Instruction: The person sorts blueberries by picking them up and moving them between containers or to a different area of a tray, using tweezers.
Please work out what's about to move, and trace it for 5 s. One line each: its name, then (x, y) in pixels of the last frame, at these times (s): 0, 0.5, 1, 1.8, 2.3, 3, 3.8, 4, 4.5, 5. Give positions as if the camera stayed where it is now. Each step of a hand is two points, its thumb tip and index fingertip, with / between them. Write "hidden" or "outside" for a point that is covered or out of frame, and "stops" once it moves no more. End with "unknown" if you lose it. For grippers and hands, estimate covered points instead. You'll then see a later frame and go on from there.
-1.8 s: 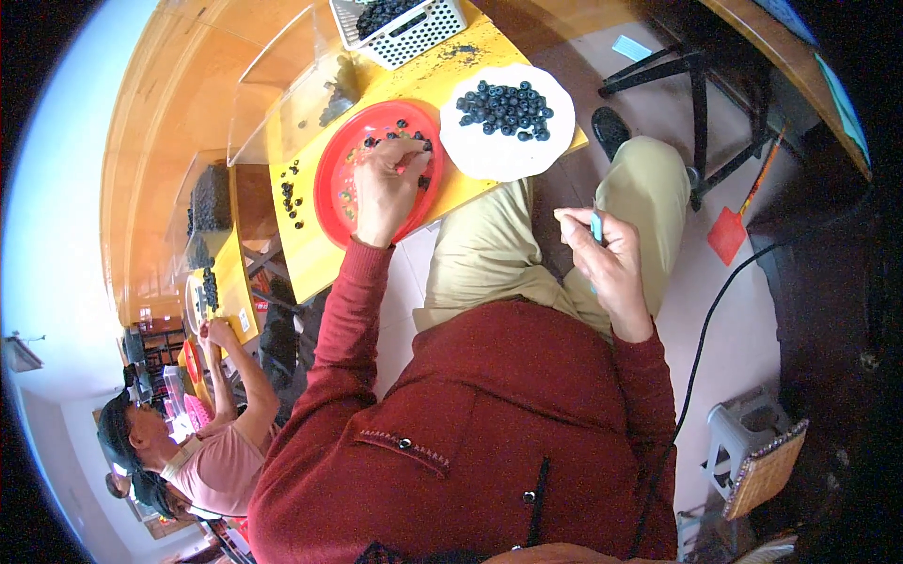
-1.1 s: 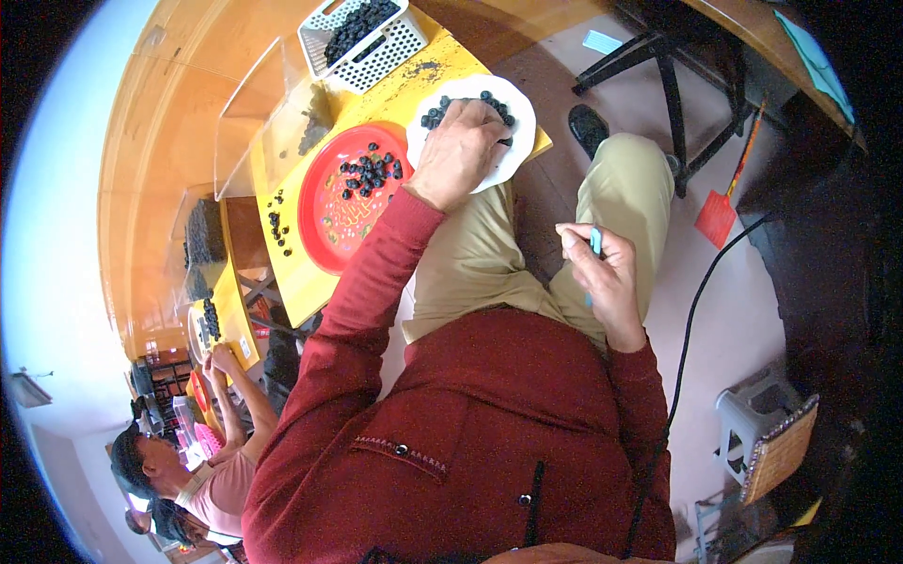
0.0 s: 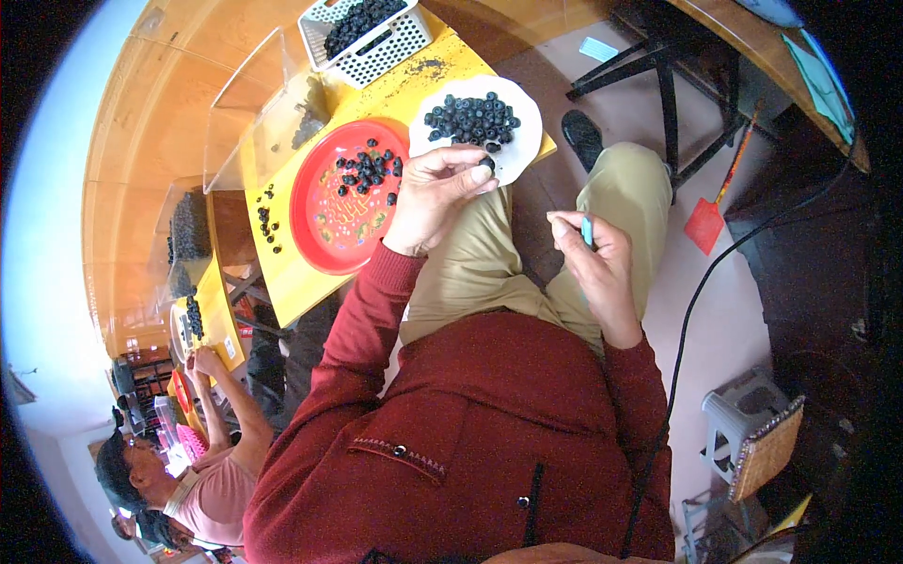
light-blue tweezers: (587, 235) (527, 212) (529, 217) (544, 213) (549, 216) (552, 234) (612, 291) (616, 295) (627, 308) (621, 285)
dark blueberry: (487, 165) (490, 183) (499, 197) (501, 213) (506, 218) (503, 231) (385, 185) hidden hidden hidden
left hand: (478, 173)/(480, 154) (482, 192)/(481, 173) (495, 206)/(488, 193) (502, 225)/(488, 208) (502, 227)/(490, 215) (495, 239)/(485, 229) (382, 189)/(373, 190) (410, 180)/(402, 175) (489, 154)/(497, 138) (482, 151)/(493, 142)
right hand: (559, 226)/(550, 217) (514, 208)/(513, 189) (515, 215)/(514, 195) (515, 210)/(509, 209) (523, 216)/(511, 211) (526, 235)/(514, 225) (593, 276)/(587, 261) (597, 280)/(591, 264) (611, 290)/(608, 273) (603, 267)/(597, 252)

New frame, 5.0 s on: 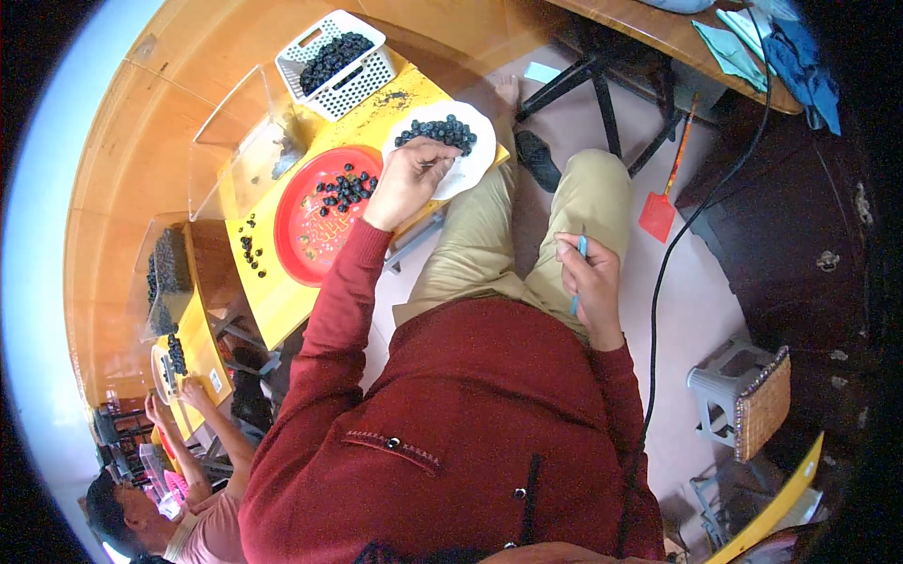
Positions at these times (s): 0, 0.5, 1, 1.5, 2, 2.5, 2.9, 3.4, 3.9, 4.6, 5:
light-blue tweezers: (581, 259) (580, 243) (559, 229) (458, 198) (429, 201) (436, 205) (448, 206) (475, 192) (479, 201) (500, 219) (508, 222)
dark blueberry: (457, 155) (459, 150) (447, 165) (412, 177) (399, 186) (408, 191) (417, 193) (426, 197) (440, 209) (408, 218) (361, 199)
left hand: (447, 164)/(456, 155) (449, 164)/(451, 148) (441, 171)/(444, 157) (402, 185)/(411, 171) (395, 192)/(402, 179) (400, 199)/(409, 184) (411, 197)/(420, 185) (417, 201)/(427, 192) (430, 213)/(443, 203) (405, 222)/(404, 211) (362, 209)/(357, 202)
right hand: (563, 247)/(555, 236) (557, 234)/(553, 225) (536, 226)/(530, 222) (445, 199)/(443, 181) (418, 203)/(418, 182) (426, 208)/(425, 185) (440, 208)/(438, 190) (467, 189)/(466, 175) (453, 204)/(453, 206) (474, 212)/(469, 216) (484, 217)/(477, 218)

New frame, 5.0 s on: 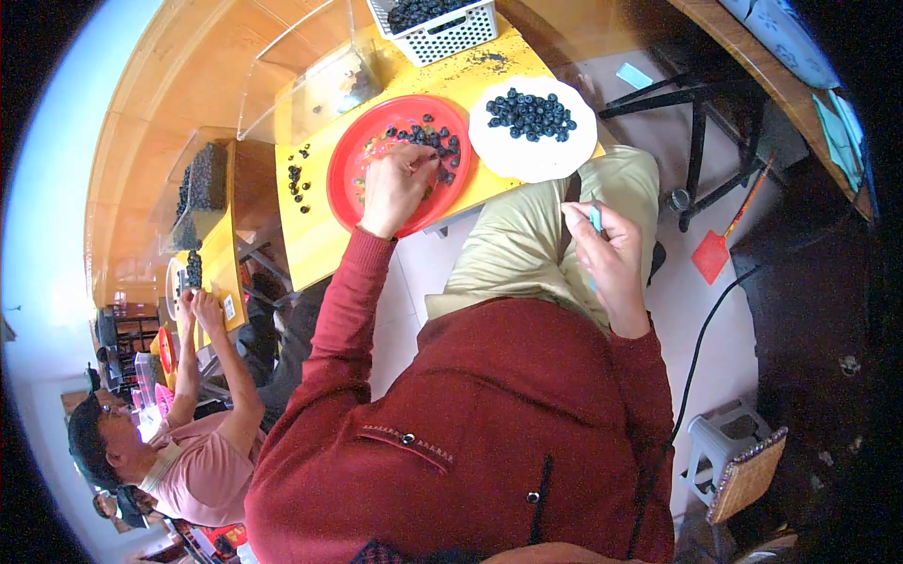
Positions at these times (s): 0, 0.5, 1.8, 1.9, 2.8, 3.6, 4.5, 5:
light-blue tweezers: (595, 227) (610, 246) (617, 247) (618, 240) (579, 198) (582, 205) (590, 209) (597, 215)
dark blueberry: hidden (496, 124) (531, 138) (532, 140) (549, 167) (556, 176) (556, 195) (527, 196)
left hand: (434, 166)/(430, 156) (496, 135)/(496, 118) (518, 144)/(524, 129) (517, 144)/(524, 129) (534, 170)/(539, 157) (544, 179)/(548, 169) (540, 195)/(551, 187) (508, 195)/(516, 187)
right hand: (572, 214)/(563, 213) (590, 230)/(582, 229) (597, 231)/(590, 229) (600, 224)/(593, 222) (567, 196)/(568, 177) (568, 207)/(574, 185) (560, 208)/(565, 183) (576, 204)/(565, 208)

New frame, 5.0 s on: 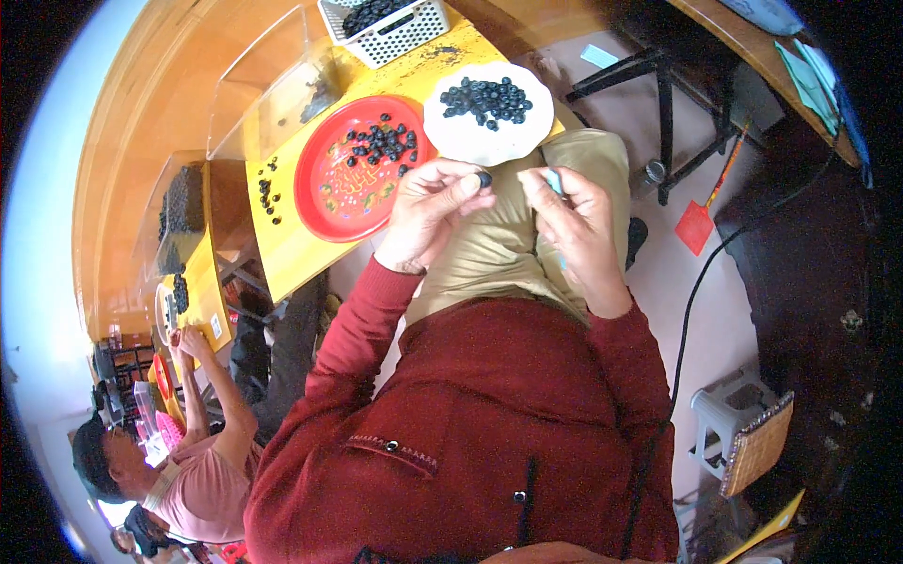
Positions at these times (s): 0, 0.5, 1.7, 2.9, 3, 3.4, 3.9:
light-blue tweezers: (556, 189) (563, 209) (551, 216) (546, 197) (547, 191) (532, 170) (517, 156)
dark blueberry: (483, 179) (380, 155) hidden hidden hidden hidden hidden
dark blueberry: hidden hidden hidden (457, 114) (464, 116) (479, 125) (493, 137)
left hand: (463, 180)/(470, 171) (375, 164)/(372, 160) (461, 117)/(458, 107) (445, 120)/(460, 106) (448, 121)/(465, 108) (461, 127)/(478, 115) (475, 134)/(488, 128)
right hand: (533, 180)/(522, 186) (540, 198)/(532, 199) (528, 207)/(527, 208) (523, 187)/(520, 190) (524, 183)/(521, 186) (508, 166)/(508, 160) (504, 155)/(511, 134)

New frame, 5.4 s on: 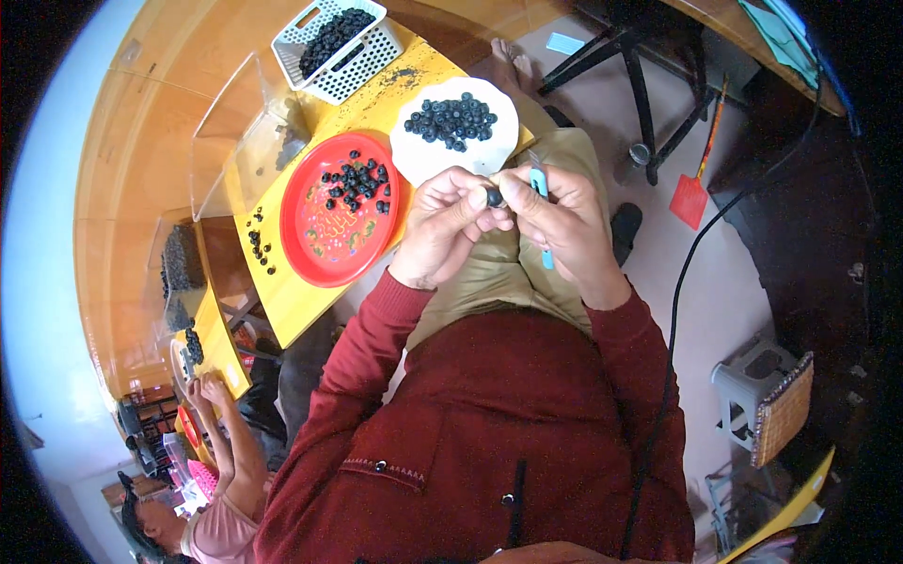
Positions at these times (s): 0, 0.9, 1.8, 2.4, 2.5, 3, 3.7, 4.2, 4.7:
light-blue tweezers: (540, 197) (567, 225) (586, 234) (568, 230) (564, 226) (536, 202) (493, 203) (491, 206) (538, 183)
dark blueberry: hidden hidden (460, 148) (450, 150) (452, 151) (456, 171) (459, 185) (460, 191) (465, 210)
left hand: (473, 192)/(484, 191) (405, 179)/(401, 167) (461, 161)/(463, 149) (441, 157)/(442, 145) (441, 160)/(441, 148) (445, 181)/(448, 165) (443, 192)/(451, 181) (445, 196)/(453, 184) (448, 213)/(457, 205)
right hand: (510, 182)/(493, 184) (539, 213)/(527, 210) (562, 220)/(550, 215) (543, 222)/(533, 221) (540, 219)/(530, 217) (513, 196)/(504, 195) (480, 203)/(479, 190) (478, 208)/(474, 189) (521, 176)/(516, 166)

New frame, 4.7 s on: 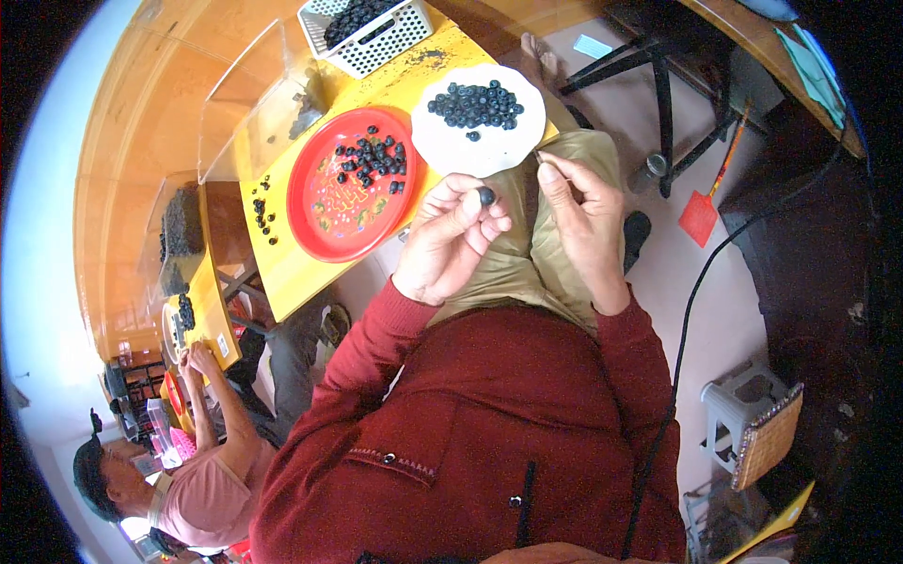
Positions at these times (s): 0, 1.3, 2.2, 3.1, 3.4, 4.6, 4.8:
light-blue tweezers: (560, 178) (571, 210) (597, 241) (584, 232) (555, 203) (526, 192) (520, 201)
dark blueberry: (485, 196) (397, 171) hidden hidden hidden hidden hidden
dark blueberry: (473, 135) (473, 135) (474, 135) (473, 146) (479, 163) (465, 184) (480, 195)
left hand: (467, 197)/(477, 190) (391, 179)/(390, 169) (475, 145)/(472, 135) (455, 152)/(463, 139) (465, 171)/(471, 153) (457, 193)/(458, 180) (470, 199)/(471, 188)
right hand: (544, 169)/(539, 158) (545, 200)/(536, 204) (573, 224)/(565, 225) (559, 220)/(551, 223) (534, 200)/(534, 183) (507, 192)/(503, 174) (491, 206)/(490, 181)

